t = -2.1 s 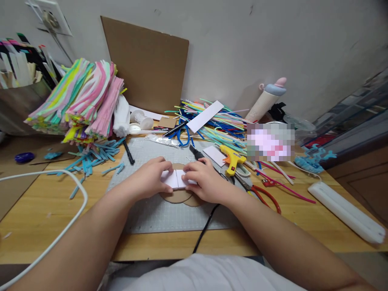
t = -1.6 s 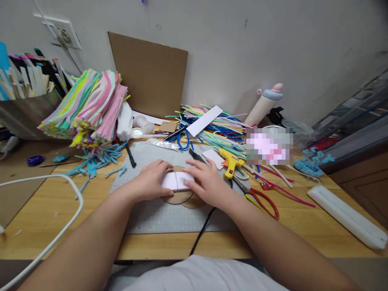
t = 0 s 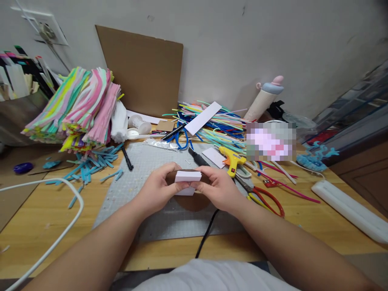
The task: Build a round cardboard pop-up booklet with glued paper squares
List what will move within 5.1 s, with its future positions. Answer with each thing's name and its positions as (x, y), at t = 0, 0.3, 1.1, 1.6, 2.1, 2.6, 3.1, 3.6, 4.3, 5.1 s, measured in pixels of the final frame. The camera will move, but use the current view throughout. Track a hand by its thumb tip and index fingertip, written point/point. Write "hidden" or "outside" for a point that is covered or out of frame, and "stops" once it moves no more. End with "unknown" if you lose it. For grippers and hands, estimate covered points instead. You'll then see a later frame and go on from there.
cardboard disc with white paper squares: (187, 180) (185, 179) (178, 167) (177, 167) (179, 162) (187, 170) (187, 172) (187, 173) (182, 175) (180, 175)
left hand: (190, 182)/(186, 180) (189, 178)/(184, 175) (166, 158)/(174, 155) (164, 157)/(172, 154) (175, 162)/(175, 155) (180, 171)/(181, 167) (183, 176)/(181, 172) (182, 173)/(181, 170) (176, 161)/(180, 163) (179, 164)/(179, 164)
right hand: (189, 183)/(185, 180) (190, 180)/(189, 166) (198, 163)/(182, 172) (188, 179)/(184, 187) (190, 176)/(187, 168) (195, 175)/(191, 167) (193, 176)/(190, 167) (193, 175)/(189, 168) (186, 180)/(184, 166) (186, 182)/(183, 166)

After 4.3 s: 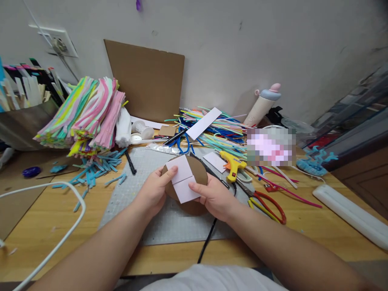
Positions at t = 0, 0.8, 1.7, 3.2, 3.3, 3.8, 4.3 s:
cardboard disc with white paper squares: (184, 179) (183, 179) (191, 185) (189, 181) (189, 181) (189, 181) (186, 175)
left hand: (179, 166)/(183, 168) (182, 168)/(182, 168) (192, 185)/(187, 184) (188, 183)/(188, 176) (188, 183)/(189, 176) (188, 182)/(189, 177) (180, 166)/(187, 165)
right hand: (189, 184)/(186, 170) (189, 185)/(185, 170) (195, 188)/(193, 181) (196, 183)/(193, 177) (196, 183)/(194, 178) (195, 182)/(194, 178) (198, 171)/(195, 170)

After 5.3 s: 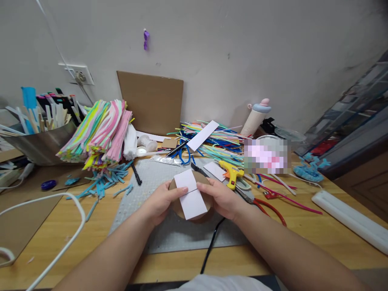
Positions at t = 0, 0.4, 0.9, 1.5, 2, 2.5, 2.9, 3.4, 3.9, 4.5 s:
cardboard disc with white paper squares: (190, 195) (191, 183) (186, 184) (157, 171) (160, 172) (171, 177) (187, 190) (185, 191) (188, 179) (189, 179)
plain cardboard disc: (196, 210) (196, 210) (196, 210) (196, 202) (198, 190) (215, 169) (192, 186) (186, 189) (188, 186) (188, 186)
left hand: (191, 188)/(192, 184) (173, 170)/(183, 171) (181, 178)/(181, 171) (151, 167)/(151, 162) (153, 167)/(154, 162) (163, 168)/(163, 167) (176, 173)/(183, 174) (185, 182)/(182, 174) (182, 188)/(183, 179) (181, 187)/(180, 181)
right hand: (196, 184)/(190, 183) (202, 177)/(196, 175) (201, 175)/(195, 175) (193, 224)/(188, 181) (203, 190)/(191, 177) (221, 168)/(229, 151) (200, 180)/(203, 166) (197, 184)/(203, 164) (196, 189)/(194, 179) (197, 189)/(196, 180)

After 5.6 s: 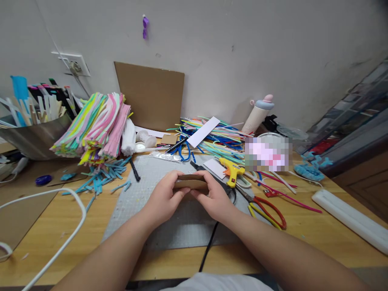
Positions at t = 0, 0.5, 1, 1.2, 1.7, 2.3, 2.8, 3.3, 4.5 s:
cardboard disc with white paper squares: (190, 179) (181, 173) (188, 185) (186, 180) (189, 177) (188, 181) (185, 184) (189, 177) (187, 178)
plain cardboard disc: (190, 184) (181, 176) (187, 186) (185, 182) (189, 183) (190, 178) (187, 177) (190, 179) (187, 183)
left hand: (187, 188)/(188, 182) (174, 169)/(174, 163) (182, 175)/(190, 172) (178, 172)/(183, 169) (185, 181)/(181, 176) (173, 167)/(183, 166) (166, 163)/(185, 168) (187, 182)/(183, 169) (188, 186)/(183, 174)
right hand: (193, 191)/(191, 177) (197, 187)/(203, 164) (209, 182)/(201, 183) (207, 177)/(199, 179) (195, 186)/(199, 174) (199, 177)/(200, 166) (201, 190)/(186, 184) (199, 176)/(197, 169) (195, 184)/(196, 176)

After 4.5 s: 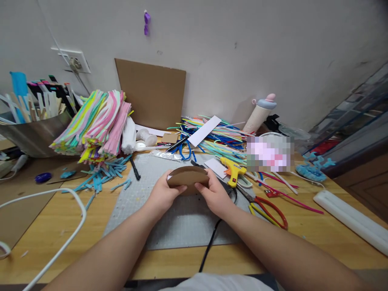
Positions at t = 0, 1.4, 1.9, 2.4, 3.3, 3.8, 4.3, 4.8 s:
cardboard disc with white paper squares: (188, 177) (188, 177) (195, 203) (195, 201) (189, 179) (179, 174) (190, 178) (200, 179)
plain cardboard disc: (188, 183) (188, 182) (194, 214) (195, 205) (189, 185) (181, 179) (190, 185) (200, 187)
left hand: (188, 186)/(183, 173) (189, 186)/(184, 172) (187, 197)/(185, 195) (181, 190)/(183, 194) (185, 188)/(185, 180) (181, 178)/(177, 171) (186, 188)/(190, 180) (204, 187)/(200, 185)
right hand: (195, 183)/(197, 175) (195, 182)/(196, 172) (208, 212)/(208, 199) unknown

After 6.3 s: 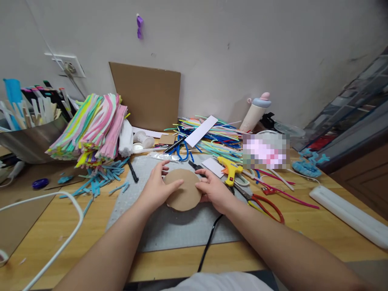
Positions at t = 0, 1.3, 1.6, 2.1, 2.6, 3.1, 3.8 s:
plain cardboard disc: (182, 190) (152, 157) stops
yellow hot glue gun: (230, 169) (236, 156) (225, 179) (203, 181) (210, 179) (212, 184) (202, 186)
left hand: (184, 181)/(172, 164) (160, 160)/(149, 154) (159, 159)/(149, 156) stops
right hand: (195, 185)/(194, 175) (237, 165)/(233, 167) (222, 177)/(215, 182) (197, 179)/(203, 195) (202, 178)/(212, 193) (205, 185)/(212, 197) (195, 186)/(197, 194)

